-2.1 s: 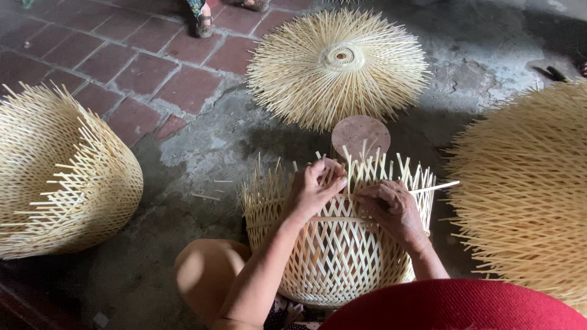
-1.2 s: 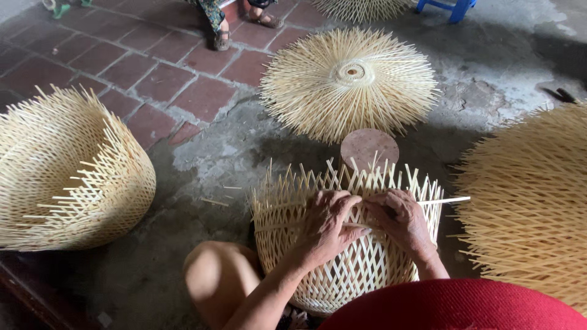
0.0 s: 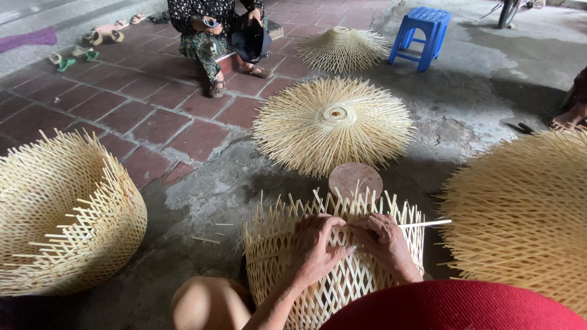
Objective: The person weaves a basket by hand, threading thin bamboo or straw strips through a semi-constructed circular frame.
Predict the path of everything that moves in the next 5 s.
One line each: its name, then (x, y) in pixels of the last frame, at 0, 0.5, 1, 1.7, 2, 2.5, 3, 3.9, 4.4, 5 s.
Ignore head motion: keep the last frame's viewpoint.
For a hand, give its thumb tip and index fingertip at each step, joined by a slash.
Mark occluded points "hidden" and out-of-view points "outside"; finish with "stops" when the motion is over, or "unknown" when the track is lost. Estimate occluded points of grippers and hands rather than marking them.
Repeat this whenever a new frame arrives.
partly woven open-lattice bamboo basket: (334, 266) (334, 264) (334, 263) (325, 262) (335, 262) (336, 262) (335, 262) (347, 266) (333, 268) (332, 270)
long thin bamboo strip: (401, 225) (401, 226) (405, 225) (441, 225) (461, 222) (456, 239) (454, 222) (440, 229) (441, 224) (445, 232)
left hand: (354, 250)/(342, 223) (354, 251)/(343, 223) (352, 248)/(340, 223) (340, 238)/(345, 225) (340, 239)/(343, 225) (345, 241)/(345, 228) (347, 243)/(343, 227) (349, 238)/(341, 197) (344, 240)/(340, 233) (350, 240)/(342, 230)
right hand: (353, 231)/(352, 221) (353, 231)/(352, 224) (353, 230)/(351, 222) (386, 236)/(387, 215) (365, 232)/(363, 218) (366, 222)/(364, 216) (350, 229)/(352, 227) (365, 232)/(362, 215) (366, 226)/(365, 225) (353, 232)/(351, 218)

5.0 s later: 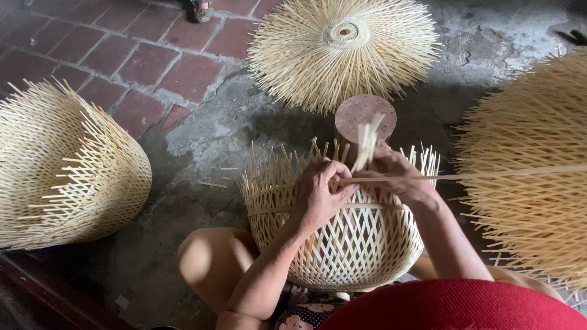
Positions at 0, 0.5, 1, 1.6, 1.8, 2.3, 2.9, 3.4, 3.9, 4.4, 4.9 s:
long thin bamboo strip: (466, 176) (453, 113) (492, 124) (428, 71) (404, 49) (457, 111) (474, 103) (474, 148) (461, 171) (458, 180) (458, 66)
left hand: (357, 187)/(348, 178) (348, 172)/(343, 172) (347, 175)/(342, 173) (348, 179)/(342, 167) (345, 180)/(340, 166) (346, 173)/(342, 174) (349, 174)/(346, 171) (350, 178)/(348, 174) (349, 177)/(347, 176) (347, 181)/(344, 177) (343, 172)/(341, 171)
right hand: (361, 178)/(360, 163) (363, 178)/(370, 168) (385, 150)/(394, 133) (360, 114)/(367, 96) (350, 120)/(343, 112) (375, 189)/(382, 178) (360, 180)/(357, 174) (359, 177)/(359, 166) (370, 175)/(372, 171) (356, 178)/(356, 172) (368, 181)/(355, 175)

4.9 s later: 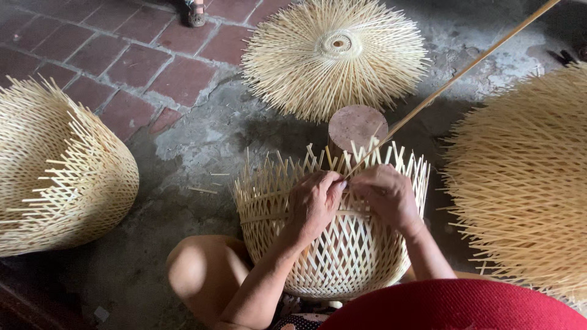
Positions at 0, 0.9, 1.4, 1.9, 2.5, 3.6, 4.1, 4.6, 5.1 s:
partly woven open-lattice bamboo basket: (330, 226) (336, 225) (336, 219) (333, 226) (340, 221) (342, 222) (341, 226) stops
long thin bamboo strip: (453, 82) (471, 153) (448, 175) (444, 181) (474, 165) (469, 215) (463, 184) (459, 164) (462, 164)
left hand: (340, 182)/(339, 181) (345, 181)/(343, 178) (338, 176)/(330, 168) (337, 184)/(337, 180) (353, 193)/(352, 182) (354, 191)/(352, 182) (364, 190)/(353, 187) (355, 186)/(348, 181) (355, 187)/(348, 182)
right hand: (366, 192)/(353, 185) (360, 187)/(363, 182) (341, 221)/(324, 204) (395, 198)/(401, 196) (374, 182)/(378, 173) (360, 180)/(361, 161) (375, 181)/(370, 176) (373, 184)/(374, 183) (374, 184)/(376, 177)

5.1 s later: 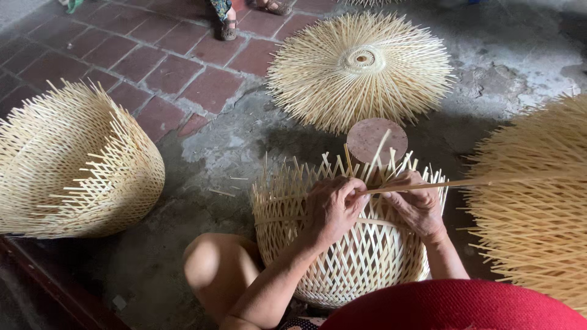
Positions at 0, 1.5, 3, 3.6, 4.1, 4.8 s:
partly woven open-lattice bamboo basket: (347, 237) (339, 242) (346, 232) (349, 238) (374, 224) (369, 220)
long thin bamboo strip: (475, 182) (442, 192) (432, 201) (433, 213) (440, 204) (435, 203)
left hand: (366, 199)/(359, 194) (360, 189)/(352, 194) (364, 183)/(361, 177) (361, 184)/(361, 173) (367, 238)/(363, 206) (371, 270)/(366, 226)
right hand: (385, 197)/(387, 190) (381, 199)/(378, 188) (376, 206)/(376, 198) (386, 210)/(387, 203) (393, 218)/(389, 203) (391, 223)/(389, 208)

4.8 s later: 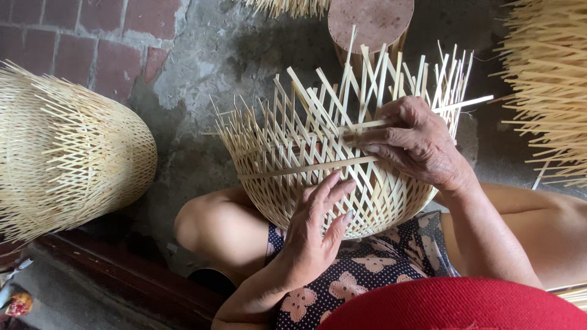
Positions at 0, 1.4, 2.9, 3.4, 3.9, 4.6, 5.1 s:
partly woven open-lattice bamboo basket: (339, 160) (336, 158) (331, 171) (327, 170) (335, 173) (334, 171) (329, 178)
long thin bamboo strip: (427, 112) (427, 104) (419, 116) (440, 109) (424, 109) stops
left hand: (351, 216)/(329, 176) (367, 242)/(340, 187) (341, 175)/(335, 176) (329, 215)/(305, 178) (327, 213)/(312, 173) (326, 206)/(320, 169) (327, 185)/(296, 146)
right hand: (371, 152)/(364, 136) (363, 130)/(363, 110) (361, 130)/(360, 116) (355, 151)/(335, 136) (351, 155)/(332, 141) (360, 137)/(339, 134) (356, 139)/(353, 111)

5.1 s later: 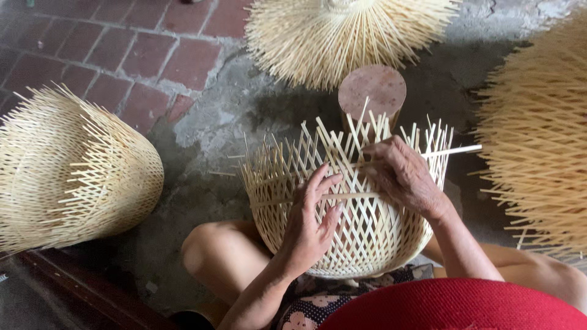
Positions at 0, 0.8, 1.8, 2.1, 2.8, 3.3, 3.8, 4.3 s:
left hand: (341, 208)/(321, 170) (331, 176)/(321, 161) (334, 151)/(328, 150) (332, 153)/(330, 151) (333, 158)/(327, 142) (338, 150)/(332, 144) (340, 153)/(333, 150) (342, 153)/(334, 138)
right hand: (368, 173)/(368, 150) (379, 173)/(375, 164) (377, 172)/(377, 165) (375, 171)/(374, 166) (371, 174)/(371, 170) (375, 169)/(372, 164) (369, 171)/(369, 164) (381, 165)/(376, 160)

